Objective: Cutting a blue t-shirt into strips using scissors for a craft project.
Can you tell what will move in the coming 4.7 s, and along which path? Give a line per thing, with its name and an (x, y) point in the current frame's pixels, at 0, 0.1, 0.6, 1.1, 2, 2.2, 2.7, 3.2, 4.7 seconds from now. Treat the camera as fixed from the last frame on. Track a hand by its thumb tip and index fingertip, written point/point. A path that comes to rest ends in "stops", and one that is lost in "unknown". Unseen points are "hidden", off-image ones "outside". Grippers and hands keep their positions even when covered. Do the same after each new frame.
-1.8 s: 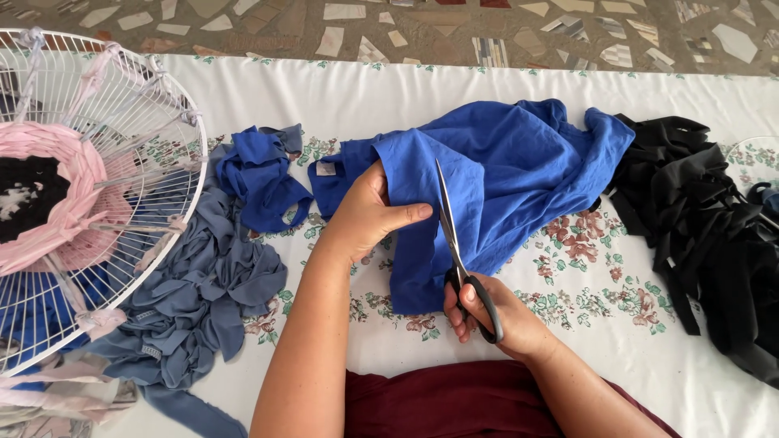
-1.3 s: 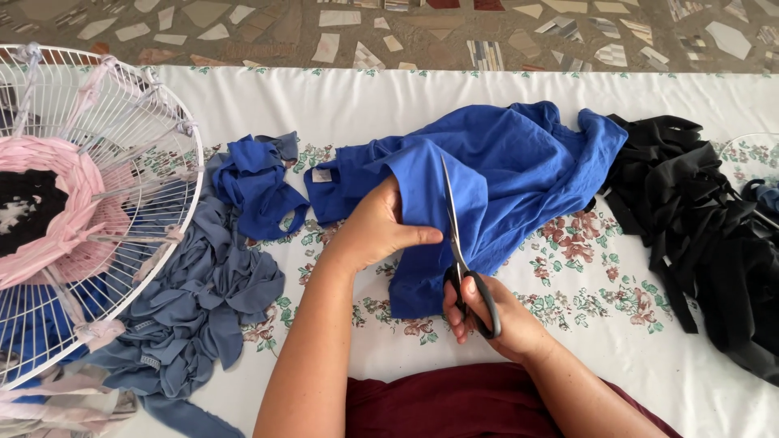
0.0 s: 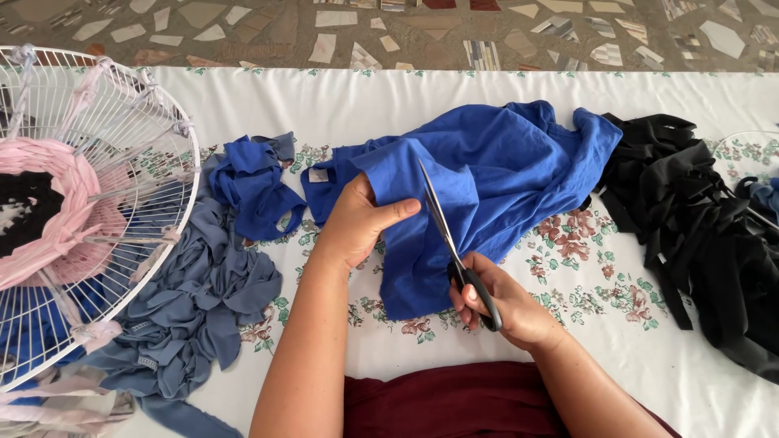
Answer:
blue t-shirt: (475, 186) (474, 185) (473, 185) (474, 186) (473, 186) (473, 186) (473, 185) (473, 183) (457, 166)
left hand: (416, 210)/(403, 177) (423, 216)/(412, 179) (423, 223)/(412, 179) (428, 235)/(419, 184) (423, 194)/(417, 178) (423, 209)/(416, 183) (423, 213)/(417, 181) (427, 242)/(420, 183) (355, 162)/(379, 165)
right hand: (466, 287)/(454, 282) (468, 286)/(454, 282) (465, 286)/(454, 289) (470, 284)/(453, 292) (472, 284)/(453, 287) (474, 281)/(452, 289) (467, 288)/(459, 295) (478, 288)/(451, 292) (450, 295)/(455, 302)

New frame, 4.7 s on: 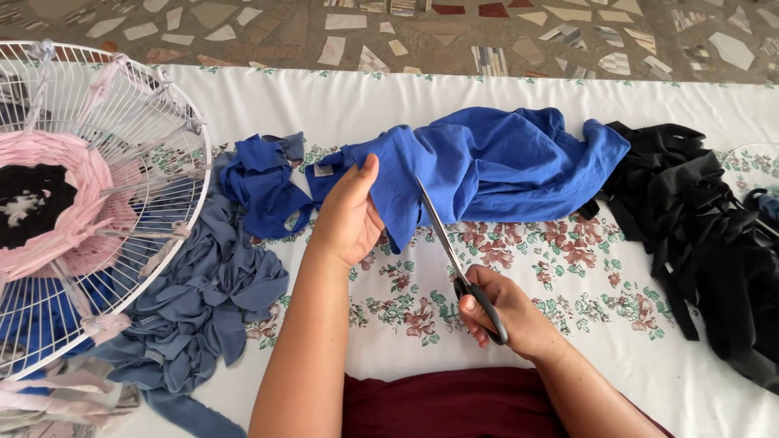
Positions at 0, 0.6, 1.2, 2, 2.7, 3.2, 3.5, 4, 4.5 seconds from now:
left hand: (371, 161)/(394, 164) (424, 225)/(428, 169) (435, 222)/(430, 169) (372, 157)/(386, 146) (321, 184)/(373, 164) (377, 194)/(403, 183) (381, 193)/(410, 188) (402, 218)/(404, 177) (405, 224)/(399, 172)
right hand: (460, 295)/(465, 303) (473, 296)/(464, 298) (479, 290)/(456, 294) (461, 306)/(461, 308) (446, 307)/(458, 311) (465, 294)/(442, 301) (461, 302)/(442, 302) (457, 302)/(455, 311) (461, 291)/(445, 300)

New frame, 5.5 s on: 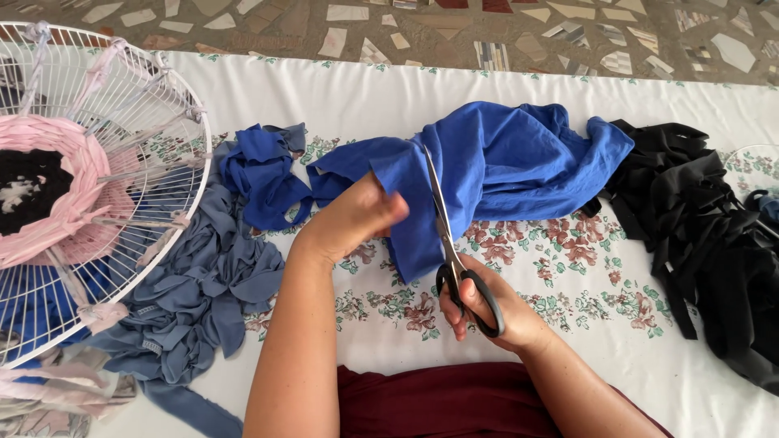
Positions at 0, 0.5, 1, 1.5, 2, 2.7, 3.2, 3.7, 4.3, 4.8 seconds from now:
blue t-shirt: (475, 167) (475, 166) (473, 166) (474, 166) (476, 168) (481, 163) (473, 146) (475, 150) (467, 159) (468, 163)
black-handled scissors: (452, 253) (447, 264) (448, 262) (449, 259) (454, 251) (465, 255) (440, 258) (431, 268) (445, 270) (444, 287)
left hand: (406, 205)/(411, 156) (373, 153)/(367, 174) (402, 203)/(392, 159) (409, 210)/(402, 165) (425, 236)/(420, 163) (416, 201)/(415, 173) (363, 136)/(419, 149) (357, 138)/(372, 132) (342, 176)/(373, 162) (331, 178)/(371, 174)
right hand: (467, 277)/(443, 284) (456, 290)/(449, 298) (460, 287)/(443, 293) (459, 284)/(444, 291) (476, 275)/(446, 283) (468, 301)/(457, 288) (437, 290)/(454, 297) (432, 302)/(455, 306) (460, 286)/(448, 315) (461, 307)/(454, 327)

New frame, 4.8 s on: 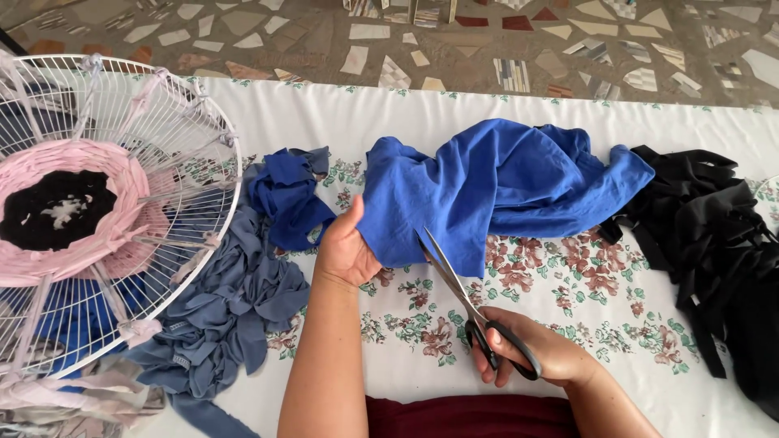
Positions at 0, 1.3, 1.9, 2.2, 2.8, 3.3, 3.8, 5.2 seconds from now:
black-handled scissors: (469, 307) (460, 285) (463, 281) (463, 278) (465, 275) (456, 279) (457, 267) (461, 278)
left hand: (358, 198)/(397, 194) (378, 188)/(409, 187) (385, 198)/(418, 192) (385, 198)/(420, 191) (379, 187)/(421, 177) (414, 225)/(411, 187) (438, 246)/(422, 185) (395, 187)/(430, 177)
right hand: (486, 329)/(478, 348) (468, 313)/(470, 325) (474, 313)/(460, 316) (476, 310)/(457, 313) (475, 300)/(463, 313) (470, 301)/(453, 313) (463, 289)/(454, 300) (473, 311)/(453, 313)

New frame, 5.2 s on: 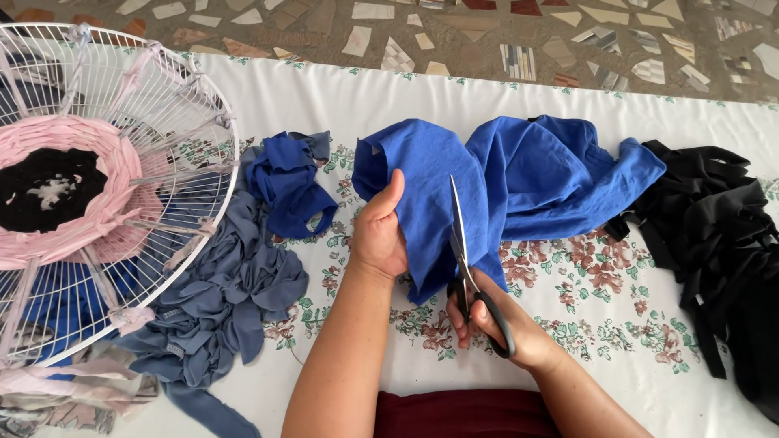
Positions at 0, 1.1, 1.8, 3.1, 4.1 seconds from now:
black-handled scissors: (465, 270) (476, 256) (456, 279) (455, 262) (462, 256)
left hand: (400, 175)/(436, 165) (423, 191)/(454, 169) (411, 188)/(417, 173) (422, 220)/(415, 185) (423, 210)/(418, 203)
right hand: (478, 305)/(454, 306) (481, 285)/(475, 301) (451, 309)/(465, 313) (470, 283)/(452, 293) (478, 277)/(456, 290)

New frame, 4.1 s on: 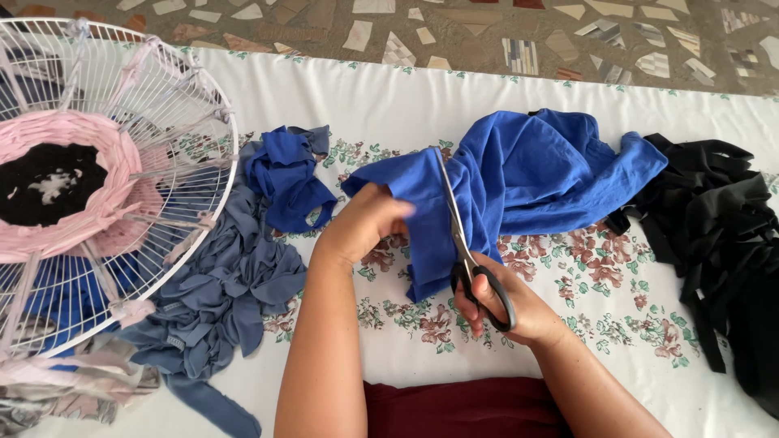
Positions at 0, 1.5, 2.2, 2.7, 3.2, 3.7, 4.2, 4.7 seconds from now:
blue t-shirt: (495, 183) (505, 164) (503, 165) (502, 165) (505, 164) (505, 166) (514, 179) (539, 171)
black-handled scissors: (464, 252) (453, 263) (458, 264) (458, 270) (463, 259) (477, 260) (470, 268) (486, 268)
left hand: (425, 206)/(420, 199) (412, 211)/(410, 180) (417, 217)/(413, 187) (418, 225)/(412, 184) (436, 247)/(428, 183) (409, 225)/(418, 219) (410, 130)/(413, 131) (496, 177)/(498, 178)
right hand: (480, 273)/(458, 286) (457, 284)/(456, 298) (472, 289)/(464, 302) (469, 297)/(464, 307) (486, 279)/(456, 292) (486, 292)/(468, 292) (464, 306)/(467, 296) (464, 319)/(484, 297)

